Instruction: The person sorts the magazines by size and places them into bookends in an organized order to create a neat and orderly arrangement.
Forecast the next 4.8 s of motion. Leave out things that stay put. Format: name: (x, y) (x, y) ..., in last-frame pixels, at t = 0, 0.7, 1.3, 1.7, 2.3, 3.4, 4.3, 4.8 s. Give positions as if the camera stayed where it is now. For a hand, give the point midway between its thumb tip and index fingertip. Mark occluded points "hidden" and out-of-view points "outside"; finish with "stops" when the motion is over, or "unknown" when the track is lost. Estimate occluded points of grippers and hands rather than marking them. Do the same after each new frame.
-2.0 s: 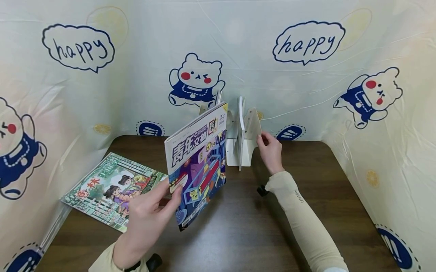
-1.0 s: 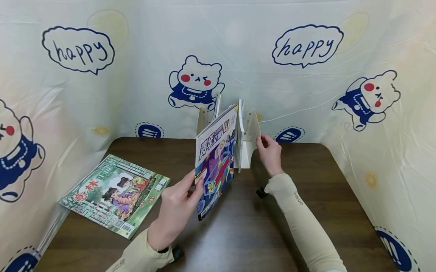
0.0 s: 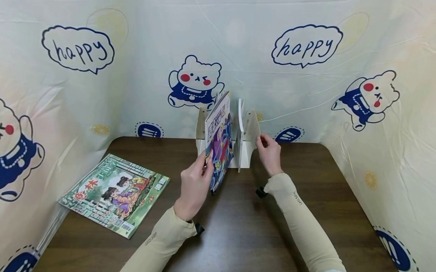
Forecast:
blue and purple illustrated magazine: (219, 142) (225, 133) (224, 133) (225, 133) (229, 129) (234, 131) (232, 133) (223, 131)
left hand: (206, 156) (212, 147) (212, 146) (214, 147) (221, 146) (225, 146) (222, 159) (219, 157)

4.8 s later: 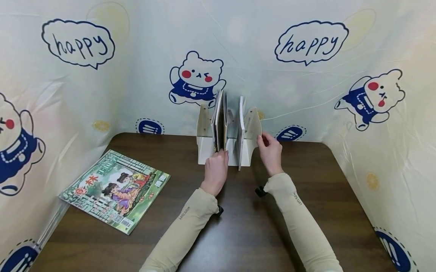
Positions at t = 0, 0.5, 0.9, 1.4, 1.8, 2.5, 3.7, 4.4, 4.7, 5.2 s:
left hand: (220, 155) (218, 157) (215, 160) (209, 163) (201, 165) (180, 165) (133, 169) (108, 177) (94, 184) (81, 193)

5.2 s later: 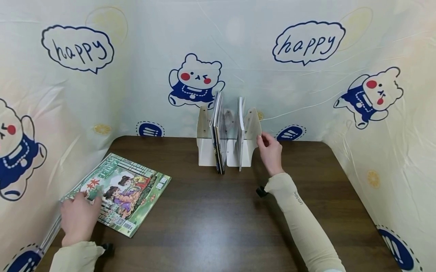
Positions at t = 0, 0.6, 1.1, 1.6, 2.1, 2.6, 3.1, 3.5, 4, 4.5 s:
green illustrated magazine: (116, 193) (116, 193) (116, 193) (116, 193) (118, 192) (118, 191) (119, 189) (121, 187) (123, 185) (126, 176)
left hand: (83, 196) (75, 208) (71, 207) (77, 208) (80, 210) (87, 201) (88, 195) (91, 194) (95, 189) (99, 181)

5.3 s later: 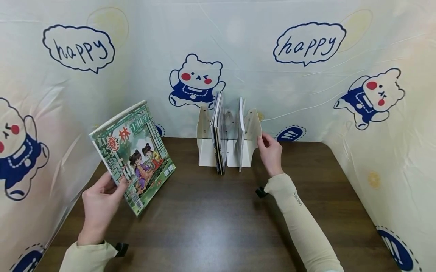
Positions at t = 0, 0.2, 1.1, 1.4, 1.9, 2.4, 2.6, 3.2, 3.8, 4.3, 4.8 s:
green illustrated magazine: (134, 157) (137, 157) (151, 155) (156, 155) (166, 157) (177, 155) (182, 151) (193, 145) (196, 137) (199, 133) (200, 131)
left hand: (116, 173) (120, 173) (135, 178) (140, 178) (149, 181) (160, 178) (166, 176) (178, 166) (183, 156) (187, 152) (189, 150)

